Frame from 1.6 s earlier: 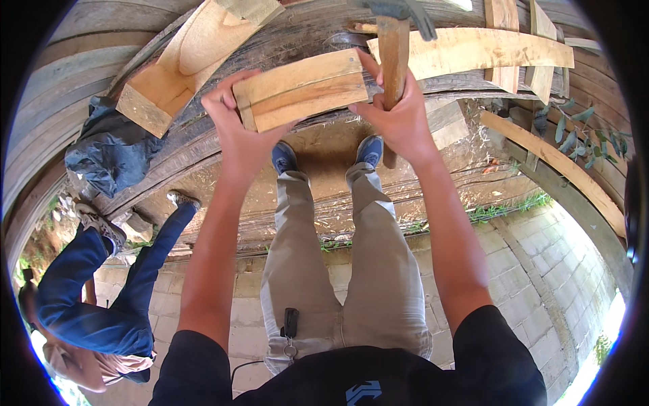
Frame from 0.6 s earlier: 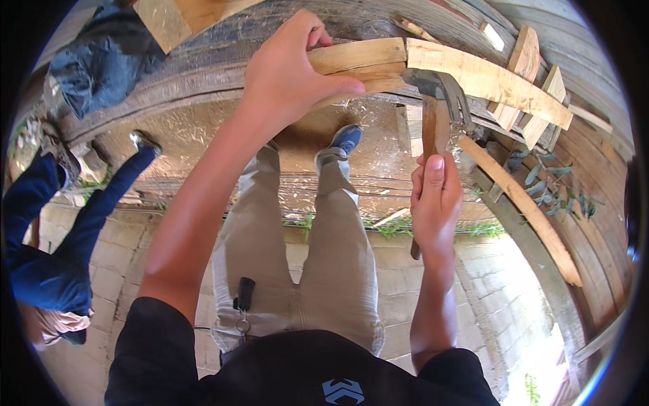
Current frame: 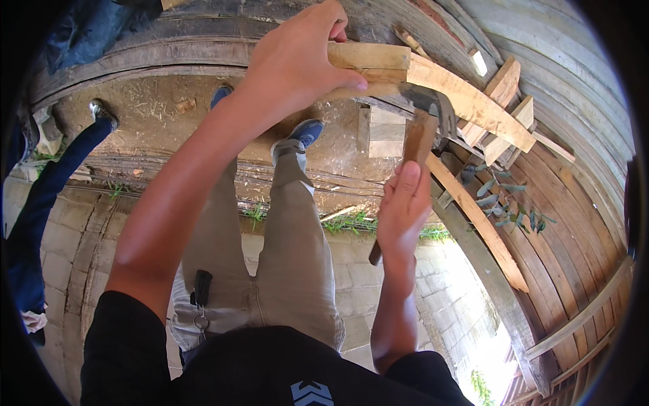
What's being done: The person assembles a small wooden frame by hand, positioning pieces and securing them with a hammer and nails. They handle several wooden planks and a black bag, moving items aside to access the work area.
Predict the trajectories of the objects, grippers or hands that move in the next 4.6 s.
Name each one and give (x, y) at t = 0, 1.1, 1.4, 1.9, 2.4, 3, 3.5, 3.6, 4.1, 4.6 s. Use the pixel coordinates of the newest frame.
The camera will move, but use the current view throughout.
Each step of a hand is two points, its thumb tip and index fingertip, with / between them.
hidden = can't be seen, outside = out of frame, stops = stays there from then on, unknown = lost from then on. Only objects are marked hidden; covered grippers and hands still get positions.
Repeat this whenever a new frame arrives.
small square wooden frame: (350, 69) (349, 67) (353, 68) (353, 67) (316, 109) (363, 316) (355, 297) (355, 299) (394, 286) (430, 302)
claw hammer with wooden handle: (414, 162) (417, 154) (413, 154) (415, 168) (437, 218) (451, 292) (420, 281) (418, 283) (434, 286) (469, 305)
left hand: (362, 77)/(332, 34) (362, 72)/(333, 33) (363, 76)/(334, 37) (356, 68)/(314, 37) (324, 56)/(281, 44) (391, 255)/(367, 229) (403, 235)/(362, 235) (431, 217)/(365, 226) (384, 287)/(360, 248) (427, 286)/(424, 236)
right hand: (412, 167)/(400, 174) (416, 154)/(404, 162) (409, 154)/(402, 159) (417, 168)/(396, 176) (415, 220)/(420, 210) (420, 341)/(446, 266) (400, 316)/(420, 251) (407, 315)/(415, 254) (434, 295)/(431, 265) (454, 318)/(477, 291)

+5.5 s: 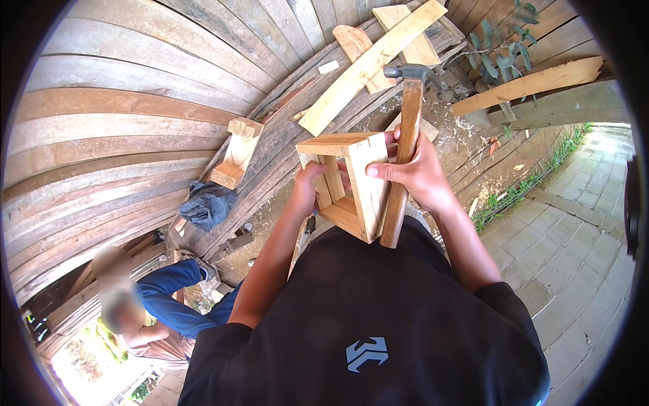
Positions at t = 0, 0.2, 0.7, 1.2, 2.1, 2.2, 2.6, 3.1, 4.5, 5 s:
small square wooden frame: (345, 184) (346, 183) (342, 175) (345, 170) (354, 179) (353, 180) (347, 177) (328, 164) (297, 162) (285, 160)
claw hammer with wooden handle: (406, 152) (407, 153) (398, 156) (397, 160) (399, 163) (397, 164) (387, 162) (376, 163) (387, 176) (421, 215)
left hand: (325, 165)/(339, 159) (323, 164)/(340, 163) (314, 165)/(313, 165) (310, 161)/(297, 164) (329, 183)/(317, 172) (326, 185)/(315, 171) (326, 178)/(310, 168) (292, 143)/(288, 150) (278, 167)/(274, 154) (277, 163)/(268, 161)
right hand: (373, 167)/(393, 139) (374, 165)/(394, 137) (370, 163)/(385, 137) (378, 163)/(379, 146) (380, 165)/(387, 159) (377, 166)/(386, 160) (373, 167)/(383, 161) (360, 164)/(367, 159) (377, 159)/(375, 161) (414, 211)/(416, 216)

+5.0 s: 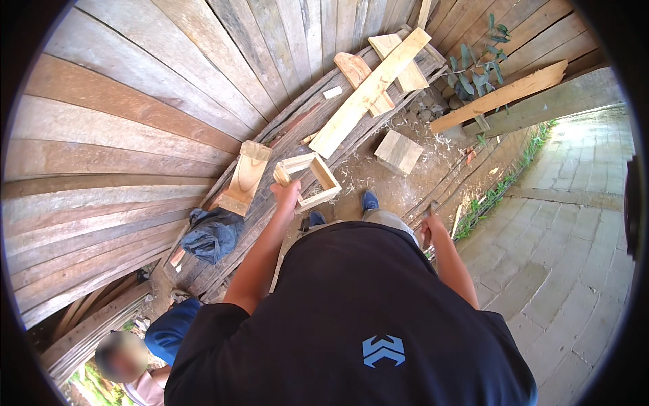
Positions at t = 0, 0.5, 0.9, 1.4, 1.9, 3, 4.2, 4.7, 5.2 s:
small square wooden frame: (307, 181) (297, 180) (294, 173) stops
claw hammer with wooden handle: (429, 221) (441, 279) (422, 287) (420, 292) (416, 285) (422, 266) (432, 223) (419, 221) (427, 228)
left hand: (299, 184)/(286, 184) (291, 183)/(283, 186) (292, 182)/(280, 182) (289, 186)/(274, 185) (279, 194)/(284, 199) (271, 210)/(275, 213) (287, 224)/(289, 223) stops
right hand: (422, 219)/(426, 223) (436, 277)/(441, 279) (416, 284)/(419, 284) (415, 290)/(418, 291) (411, 285)/(414, 286) (416, 270)/(421, 271) (428, 232)/(431, 234) (416, 225)/(421, 227) (422, 233)/(425, 237)

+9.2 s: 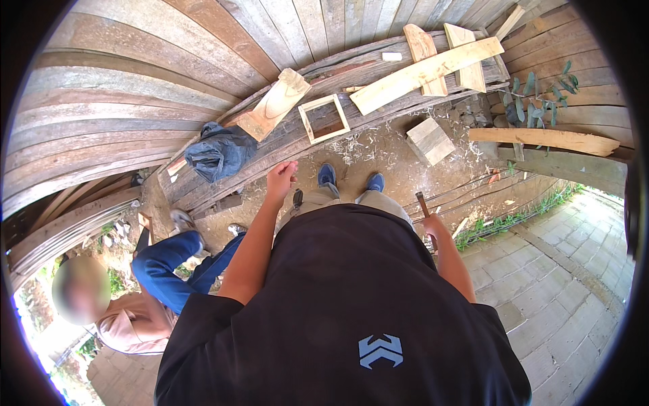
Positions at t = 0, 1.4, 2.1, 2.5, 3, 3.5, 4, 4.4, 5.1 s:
claw hammer with wooden handle: (428, 219) (430, 209) (433, 208) (434, 211) (432, 210) (431, 206) (434, 210) (435, 209) (437, 204)
left hand: (294, 164)/(297, 164) (294, 168)/(291, 169) (293, 167)/(294, 165) (298, 170)/(294, 171) (294, 174)/(292, 175) (289, 178)/(291, 178) (298, 175)/(296, 173) (295, 177)/(296, 176) (297, 186)/(298, 186)
right hand: (420, 221)/(425, 225) (423, 213)/(429, 215) (426, 212)/(431, 216) (425, 214)/(430, 218) (424, 216)/(428, 219) (423, 210)/(428, 214) (426, 213)/(432, 216) (427, 214)/(432, 217) (429, 208)/(433, 211)

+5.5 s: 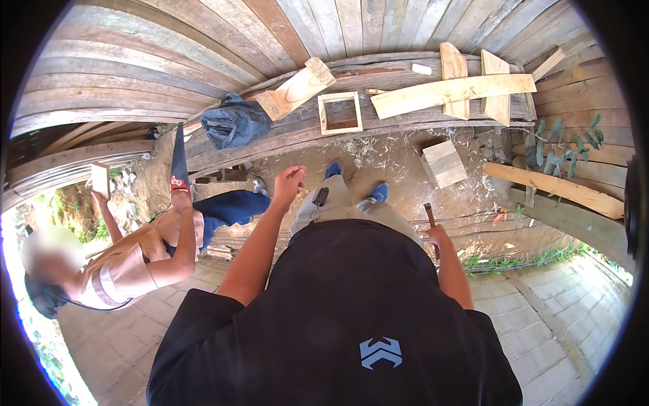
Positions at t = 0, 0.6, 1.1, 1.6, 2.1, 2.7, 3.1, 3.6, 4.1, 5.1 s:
claw hammer with wooden handle: (434, 229) (431, 233) (434, 220) (437, 235) (425, 240) (395, 200) (397, 234) (394, 203) (391, 221) (379, 235)
left hand: (301, 171)/(304, 169) (304, 169)/(303, 168) (295, 168)/(296, 166) (303, 152)/(303, 150) (303, 134)/(303, 135) (312, 129)/(314, 131) (302, 142)/(303, 141) (282, 147)/(285, 150) (276, 145)/(277, 144) (313, 126)/(314, 125)
right hand: (423, 230)/(429, 234) (424, 238)/(423, 238) (426, 224)/(431, 227) (428, 240)/(430, 240) (417, 239)/(428, 238) (388, 203)/(400, 197) (391, 237)/(401, 232) (387, 206)/(396, 201) (385, 224)/(395, 218) (373, 236)/(383, 232)

